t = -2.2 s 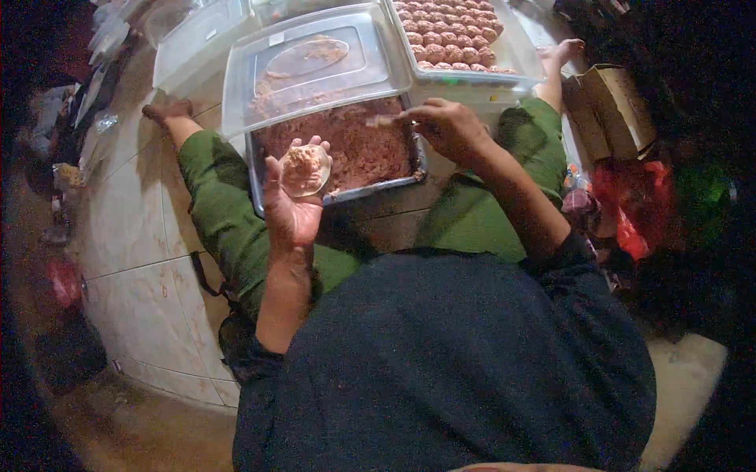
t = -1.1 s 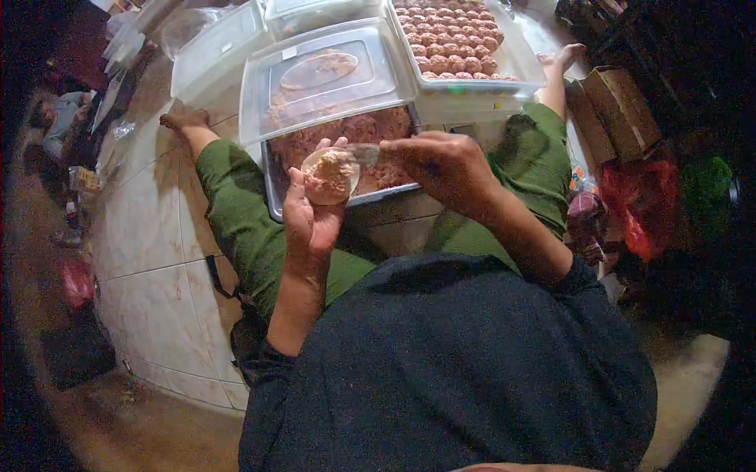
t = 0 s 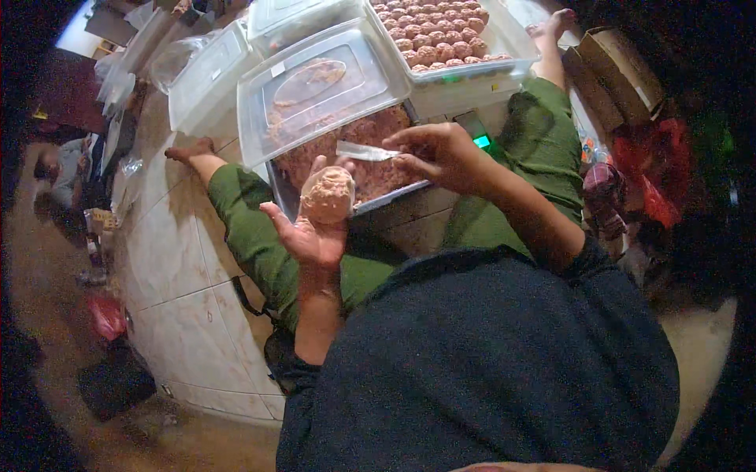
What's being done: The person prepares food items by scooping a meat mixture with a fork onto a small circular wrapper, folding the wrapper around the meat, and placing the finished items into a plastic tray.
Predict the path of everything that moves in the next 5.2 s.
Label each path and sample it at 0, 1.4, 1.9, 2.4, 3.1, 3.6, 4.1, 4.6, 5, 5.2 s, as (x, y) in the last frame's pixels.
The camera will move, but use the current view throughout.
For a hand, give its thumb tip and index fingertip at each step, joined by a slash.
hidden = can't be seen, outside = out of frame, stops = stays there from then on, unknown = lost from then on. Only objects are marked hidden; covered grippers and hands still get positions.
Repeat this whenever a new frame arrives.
metal fork: (385, 155) (378, 161) (348, 187) (354, 174) (335, 189) (323, 205) (345, 158) (343, 191) (391, 109) (428, 133)
meat dumpling in round wrapper: (327, 195) (323, 194) (316, 191) (321, 191) (296, 192) (295, 207) (304, 189) (326, 199) (319, 192) (323, 200)
left hand: (256, 205)/(324, 160) (354, 183)/(301, 149) (350, 180)/(287, 155) (350, 180)/(254, 163) (346, 178)/(243, 170) (347, 187)/(243, 170) (341, 182)/(329, 182) (338, 185)/(326, 189) (355, 192)/(276, 157) (349, 190)/(290, 159)
right hand: (398, 169)/(389, 159) (380, 187)/(376, 171) (356, 204)/(349, 194) (364, 190)/(357, 182) (346, 225)/(341, 197) (350, 221)/(348, 208) (369, 161)/(359, 147) (368, 189)/(356, 177) (412, 113)/(401, 94) (442, 135)/(429, 129)

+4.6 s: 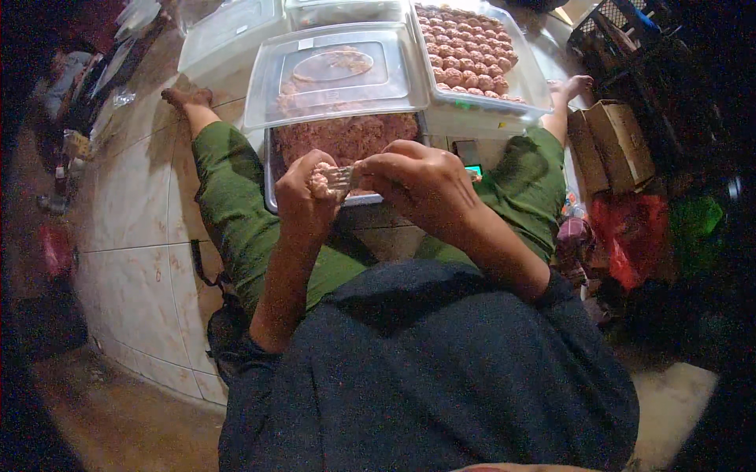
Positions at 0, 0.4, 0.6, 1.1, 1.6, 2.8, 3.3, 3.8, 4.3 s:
metal fork: (353, 176) (414, 115) (434, 148) (404, 162) (364, 183) (360, 181) (366, 188) (370, 179) (436, 119)
left hand: (343, 171)/(329, 170) (355, 182)/(290, 124) (349, 179)/(302, 130) (374, 189)/(361, 164) (364, 189)/(343, 165) (350, 183)/(336, 165) (362, 195)/(352, 176) (357, 185)/(338, 175) (348, 184)/(301, 141)
right hand: (377, 181)/(370, 166) (432, 124)/(428, 104) (446, 153)/(436, 145) (436, 172)/(421, 160) (394, 189)/(382, 180) (394, 197)/(376, 177) (392, 201)/(372, 190) (403, 189)/(384, 179) (447, 131)/(442, 111)

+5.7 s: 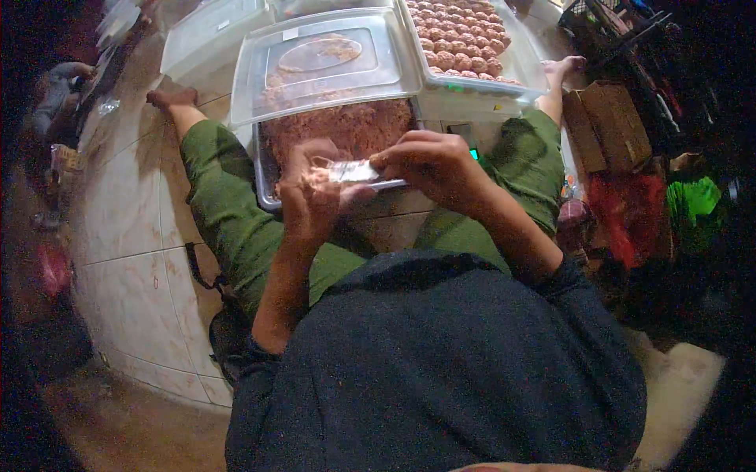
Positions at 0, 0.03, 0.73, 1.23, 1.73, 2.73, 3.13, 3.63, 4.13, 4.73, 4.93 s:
metal fork: (370, 169) (376, 159) (362, 184) (399, 150) (360, 187) (415, 159) stops
meat dumpling in round wrapper: (319, 181) (321, 176) (329, 185) (332, 174) (333, 186) (313, 192) (292, 185) (315, 174) (318, 170) (336, 174) (328, 188)
left hand: (357, 188)/(321, 143) (363, 188)/(316, 130) (364, 192)/(346, 182) (372, 192)/(301, 127) (356, 188)/(347, 179) (342, 184)/(328, 160) (324, 186)/(276, 143) (347, 174)/(279, 129) (346, 177)/(322, 135) (339, 163)/(336, 143) (354, 185)/(341, 160)
right hand: (396, 169)/(383, 159) (398, 164)/(385, 153) (388, 187)/(378, 174) (411, 161)/(401, 149) (387, 186)/(376, 180) (393, 222)/(383, 215) (386, 206)/(376, 196) (381, 210)/(367, 194) (479, 134)/(479, 125) (439, 162)/(429, 144) (429, 159)/(414, 140)

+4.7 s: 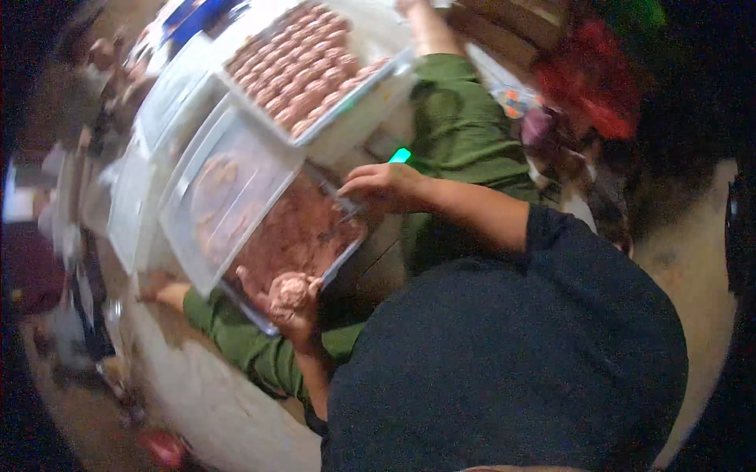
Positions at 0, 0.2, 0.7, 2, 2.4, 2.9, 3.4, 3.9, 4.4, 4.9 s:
metal fork: (344, 208) (344, 208) (344, 208) (307, 284) (297, 205) (305, 237) (297, 274) (286, 262) (295, 301) (296, 281)
meat dumpling in round wrapper: (289, 291) (296, 300) (296, 292) (297, 301) (276, 311) (271, 297) (286, 297) (275, 298) (286, 299) (280, 299)
left hand: (282, 288)/(273, 263) (310, 286)/(287, 274) (313, 284)/(249, 276) (314, 304)/(281, 287) (287, 302)/(223, 302) (284, 301)/(222, 299) (291, 297)/(284, 294) (289, 298)/(221, 302) (291, 303)/(285, 300) (301, 297)/(240, 295)
right hand: (365, 201)/(343, 196) (357, 202)/(330, 201) (364, 173)/(351, 171) (321, 264)/(306, 271) (302, 212)/(304, 207) (316, 234)/(305, 231) (312, 267)/(302, 267) (305, 263)/(290, 265) (316, 290)/(297, 300) (311, 273)/(296, 279)

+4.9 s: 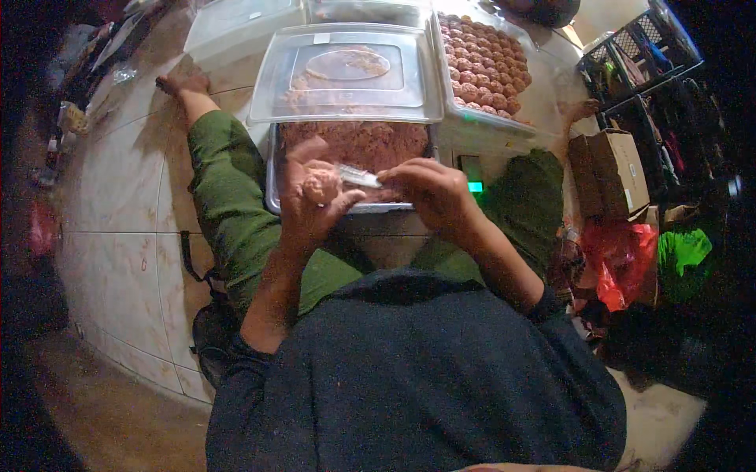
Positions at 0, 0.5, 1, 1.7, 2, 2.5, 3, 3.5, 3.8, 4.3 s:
metal fork: (374, 181) (353, 198) (364, 189) (415, 172) (415, 172) (415, 172) (415, 172) (415, 172) (415, 172) (381, 170)
meat dumpling in round wrapper: (320, 185) (323, 195) (331, 194) (422, 177) (466, 172) (471, 167) (468, 169) (463, 165) (459, 169) (306, 173)
left hand: (356, 198)/(315, 143) (348, 192)/(340, 184) (363, 199)/(348, 184) (385, 210)/(368, 159) (323, 165)/(323, 153) (313, 169)/(308, 166) (300, 165)/(299, 151) (304, 163)/(301, 149) (368, 207)/(358, 155) (336, 186)/(303, 134)
right hand: (402, 185)/(390, 177) (385, 200)/(372, 192) (393, 196)/(380, 185) (421, 189)/(418, 153) (464, 175)/(469, 163) (477, 166)/(477, 161) (496, 156)/(488, 153) (460, 164)/(459, 162) (457, 179)/(456, 152) (390, 170)/(390, 168)

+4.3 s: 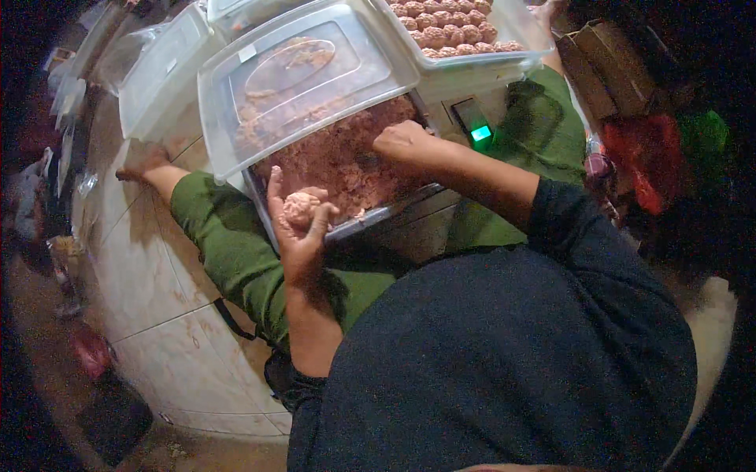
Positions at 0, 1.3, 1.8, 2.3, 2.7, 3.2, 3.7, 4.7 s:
metal fork: (377, 156) (366, 203) (381, 208) (378, 210) (412, 163) (440, 172) (371, 228) (382, 216)
meat dumpling in round wrapper: (300, 209) (337, 223) (341, 220) (345, 222) (314, 211) (319, 224) (339, 236) (343, 230)
left hand: (337, 207)/(276, 169) (353, 207)/(349, 211) (373, 211)/(345, 192) (372, 205)/(355, 191) (355, 210)/(269, 175) (361, 214)/(329, 187) (362, 222)/(353, 215) (378, 231)/(363, 219)
right hand: (386, 155)/(384, 151) (401, 200)/(385, 194) (426, 202)/(405, 202) (414, 209)/(397, 207) (442, 172)/(424, 166) (472, 188)/(459, 175) (416, 227)/(389, 226) (413, 223)/(398, 217)

